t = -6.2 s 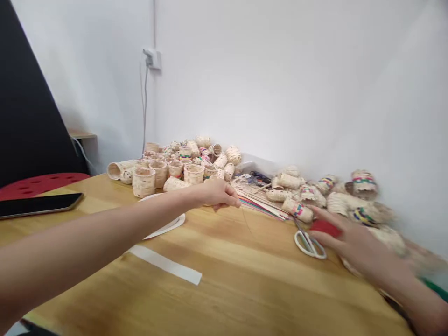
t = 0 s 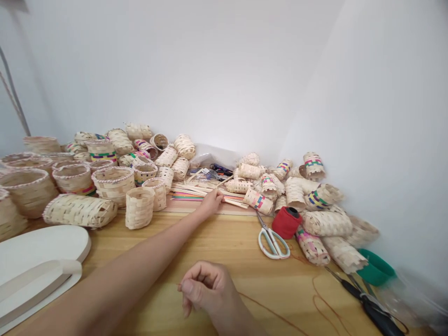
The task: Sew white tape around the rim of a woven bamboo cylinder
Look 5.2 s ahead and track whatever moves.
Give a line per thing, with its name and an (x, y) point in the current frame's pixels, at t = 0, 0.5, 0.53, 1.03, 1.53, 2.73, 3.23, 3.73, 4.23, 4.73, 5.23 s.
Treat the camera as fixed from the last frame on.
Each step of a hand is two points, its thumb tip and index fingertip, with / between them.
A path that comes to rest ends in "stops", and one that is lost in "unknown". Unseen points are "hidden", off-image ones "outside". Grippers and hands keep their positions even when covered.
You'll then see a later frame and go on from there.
length of red thread: (290, 323) (254, 302) (255, 303) (261, 320) (261, 308) outside outside outside stops
sewing needle: hidden hidden hidden hidden hidden (184, 261) (188, 266) (187, 270) (190, 274) stops
right hand: (183, 282)/(182, 294) (189, 272)/(187, 286) (189, 271)/(187, 285) (186, 275)/(187, 286) (191, 262)/(191, 275) (194, 270)/(194, 277) (200, 267)/(197, 272) (199, 268)/(197, 274) (200, 273)/(195, 281) stops

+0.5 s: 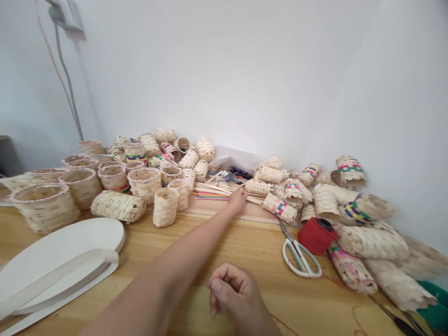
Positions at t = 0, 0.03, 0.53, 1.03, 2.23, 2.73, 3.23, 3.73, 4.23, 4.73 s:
length of red thread: (286, 325) (287, 326) outside (294, 334) outside outside outside outside outside outside
sewing needle: hidden hidden hidden hidden (210, 267) (214, 273) (214, 277) (216, 282) stops
right hand: (214, 279)/(210, 291) (214, 277)/(211, 290) (212, 282)/(212, 292) (217, 269)/(215, 281) (221, 278)/(219, 285) (226, 276)/(222, 280) (226, 277)/(223, 282) (227, 282)/(222, 290) stops

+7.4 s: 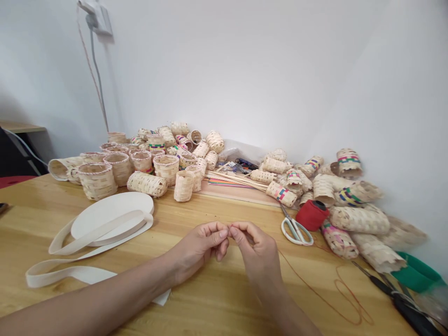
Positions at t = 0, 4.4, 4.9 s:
length of red thread: (322, 299) (328, 278) (326, 275)
sewing needle: (228, 229) (217, 212) (218, 213)
left hand: (230, 230)/(227, 243) (218, 214)/(217, 220) (218, 216)/(216, 223)

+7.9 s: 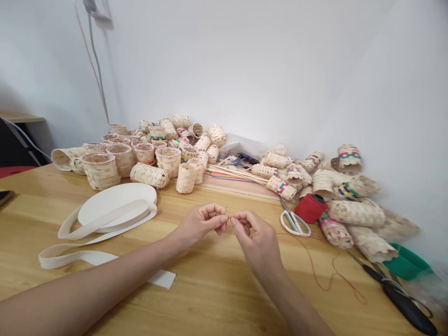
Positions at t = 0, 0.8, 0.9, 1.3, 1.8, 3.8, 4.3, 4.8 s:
length of red thread: (322, 287) (323, 287) (323, 288) (322, 288) (322, 287) hidden hidden (327, 254)
sewing needle: (227, 212) (231, 220) (231, 220) (231, 220) (232, 221) (225, 209) stops
left hand: (232, 218)/(225, 221) (235, 226)/(232, 228) (235, 225)/(232, 228) (235, 226)/(232, 228) (235, 227)/(232, 229) (228, 213)/(225, 217) stops

